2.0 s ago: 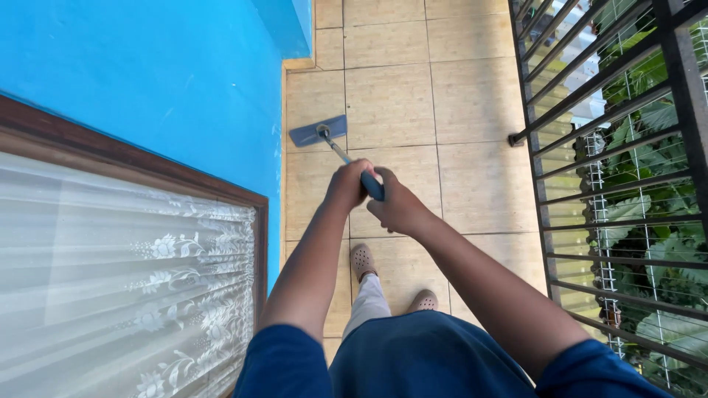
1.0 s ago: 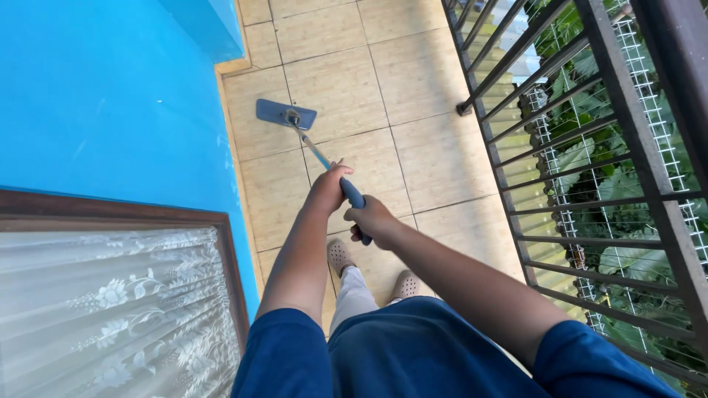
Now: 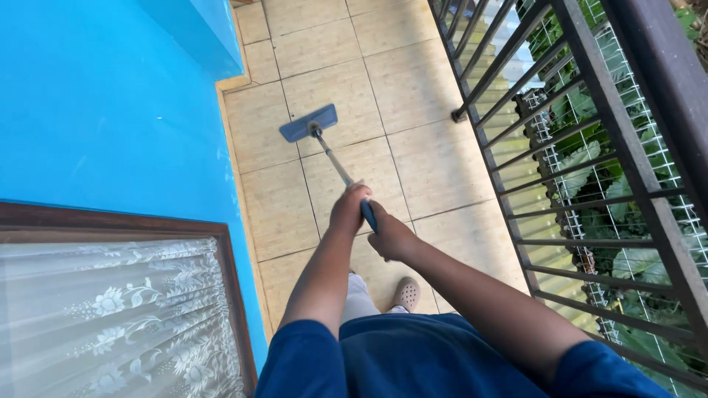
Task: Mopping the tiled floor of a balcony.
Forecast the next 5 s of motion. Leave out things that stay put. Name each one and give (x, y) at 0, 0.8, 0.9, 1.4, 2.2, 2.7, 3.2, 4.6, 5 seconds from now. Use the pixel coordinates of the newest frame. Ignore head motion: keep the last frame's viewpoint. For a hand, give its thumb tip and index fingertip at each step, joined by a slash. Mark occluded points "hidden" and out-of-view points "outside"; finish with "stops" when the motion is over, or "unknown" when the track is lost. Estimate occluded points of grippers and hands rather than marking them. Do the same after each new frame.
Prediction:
blue flat mop with metal pole: (329, 153) (357, 174) (350, 163) (341, 108) (372, 97) (384, 93) (430, 96) (444, 82) (434, 110)
left hand: (367, 201)/(372, 193) (400, 232)/(416, 224) (388, 220)/(403, 213) (368, 154)/(369, 137) (413, 132)/(415, 128) (422, 140)/(430, 113) (458, 148)/(464, 135) (433, 148)/(450, 142) (434, 177)/(432, 175)
right hand: (373, 237)/(369, 203) (420, 273)/(416, 247) (403, 257)/(401, 233) (357, 174)/(365, 151) (412, 156)/(408, 129) (441, 152)/(430, 129) (457, 179)/(453, 153) (447, 163)/(448, 139) (435, 202)/(427, 178)

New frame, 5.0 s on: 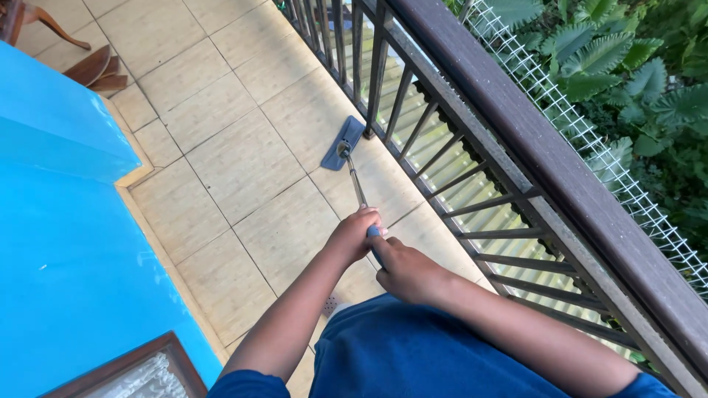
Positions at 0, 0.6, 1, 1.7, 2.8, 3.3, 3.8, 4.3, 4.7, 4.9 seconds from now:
blue flat mop with metal pole: (353, 174) (349, 163) (345, 171) (371, 220) (386, 201) (378, 217) (327, 208) (320, 244) (322, 245) (323, 237)
left hand: (379, 232)/(376, 230) (375, 224)/(385, 212) (366, 227)/(380, 214) (388, 274)/(411, 261) (422, 255)/(431, 248) (420, 266)/(423, 267) (363, 253)/(369, 254) (364, 281)/(373, 282) (373, 275)/(381, 272) (374, 270)/(382, 266)
right hand: (381, 272)/(367, 245) (390, 258)/(377, 231) (380, 255)/(370, 229) (411, 321)/(399, 286) (439, 298)/(427, 270) (444, 311)/(428, 281) (379, 292)/(367, 263) (392, 338)/(381, 294) (407, 333)/(390, 289) (408, 322)/(394, 281)

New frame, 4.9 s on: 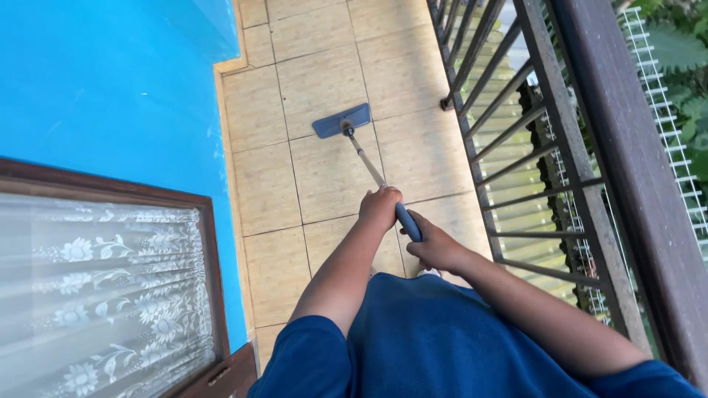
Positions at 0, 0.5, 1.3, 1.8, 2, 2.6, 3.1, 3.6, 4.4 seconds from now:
blue flat mop with metal pole: (360, 151) (357, 187) (319, 193) (300, 207) (283, 214) (264, 185) (264, 217) (284, 222) (267, 202)
left hand: (392, 208)/(400, 207) (403, 233)/(411, 233) (360, 238)/(367, 231) (357, 251)/(363, 252) (343, 258)/(350, 257) (308, 232)/(313, 222) (323, 258)/(328, 255) (347, 273)/(352, 259) (306, 257)/(310, 243)
right hand: (410, 246)/(410, 212) (439, 276)/(425, 237) (382, 278)/(370, 241) (372, 304)/(360, 261) (358, 311)/(346, 267) (298, 279)/(302, 240) (315, 316)/(310, 270) (356, 326)/(346, 278) (303, 302)/(304, 259)

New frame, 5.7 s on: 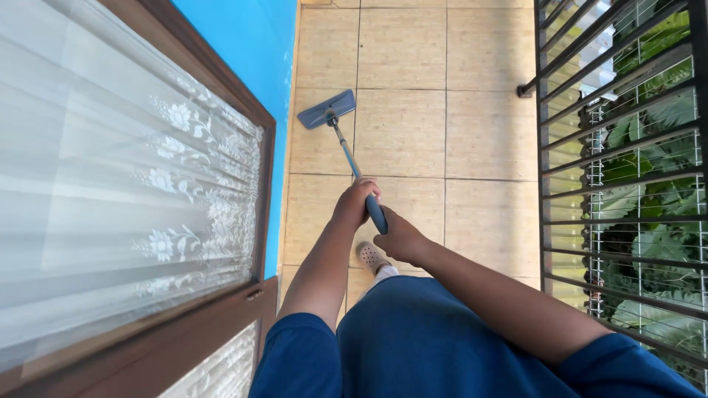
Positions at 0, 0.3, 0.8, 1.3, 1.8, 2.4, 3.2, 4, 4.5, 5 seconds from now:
blue flat mop with metal pole: (343, 143) (357, 174) (376, 204) (373, 157) (364, 98) (409, 150) (424, 115) (454, 92) (464, 91) (474, 67)
left hand: (380, 198)/(379, 194) (399, 245)/(400, 232) (414, 268)/(413, 265) (395, 223)/(400, 223) (365, 157)/(375, 132) (420, 219)/(430, 216) (418, 192)/(420, 196) (443, 173)/(459, 168) (457, 177)/(466, 176) (462, 127)/(473, 127)
right hand: (377, 239)/(382, 208) (409, 288)/(409, 251) (431, 332)/(421, 288) (404, 274)/(408, 238) (361, 164)/(374, 149) (424, 245)/(430, 215) (412, 214)/(427, 191) (444, 181)/(454, 156) (455, 192)/(468, 168) (465, 136)/(472, 118)

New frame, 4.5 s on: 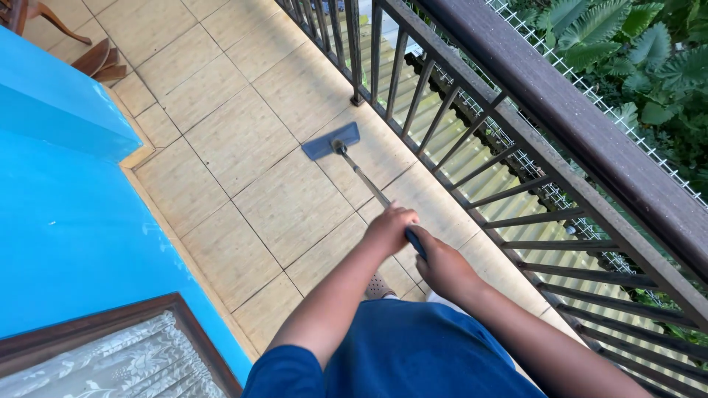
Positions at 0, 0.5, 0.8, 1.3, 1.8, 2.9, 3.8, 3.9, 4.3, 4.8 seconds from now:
blue flat mop with metal pole: (356, 169) (348, 142) (382, 175) (397, 181) (381, 143) (407, 167) (418, 218) (419, 222) (386, 187) (398, 223)
left hand: (410, 231)/(415, 225) (379, 184)/(386, 175) (415, 237)/(423, 231) (439, 246)/(445, 239) (417, 199)/(423, 191) (446, 242)/(454, 232) (476, 273)/(476, 268) (467, 273)/(472, 276) (435, 233)/(437, 218) (435, 255)/(447, 248)
right hand: (419, 260)/(412, 229) (388, 206)/(380, 183) (430, 261)/(417, 233) (457, 274)/(447, 242) (433, 213)/(426, 190) (465, 268)/(455, 237) (519, 315)/(497, 276) (523, 319)/(493, 279) (463, 264)/(453, 236) (469, 286)/(450, 255)

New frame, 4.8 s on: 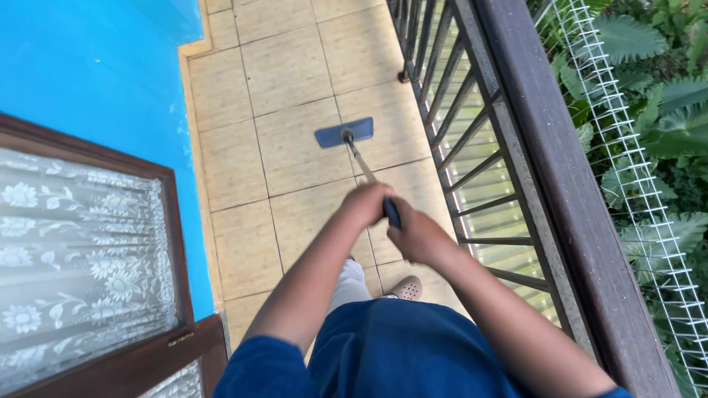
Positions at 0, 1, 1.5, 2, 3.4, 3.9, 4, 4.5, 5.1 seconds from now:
blue flat mop with metal pole: (357, 157) (305, 161) (293, 227) (281, 206) (275, 245) (260, 218) (256, 208) (245, 229) (257, 266)
left hand: (382, 207)/(397, 206) (335, 200)/(343, 198) (345, 277)/(355, 276) (331, 245)/(338, 244) (345, 281)/(347, 275) (320, 255)/(330, 253) (306, 250)/(317, 244) (290, 268)/(294, 262) (327, 279)/(335, 270)
right hand: (388, 231)/(389, 203) (335, 219)/(343, 199) (355, 318)/(342, 282) (332, 278)/(327, 250) (331, 312)/(322, 277) (309, 288)/(302, 256) (301, 279)/(293, 252) (287, 300)/(282, 267) (330, 341)/(323, 301)

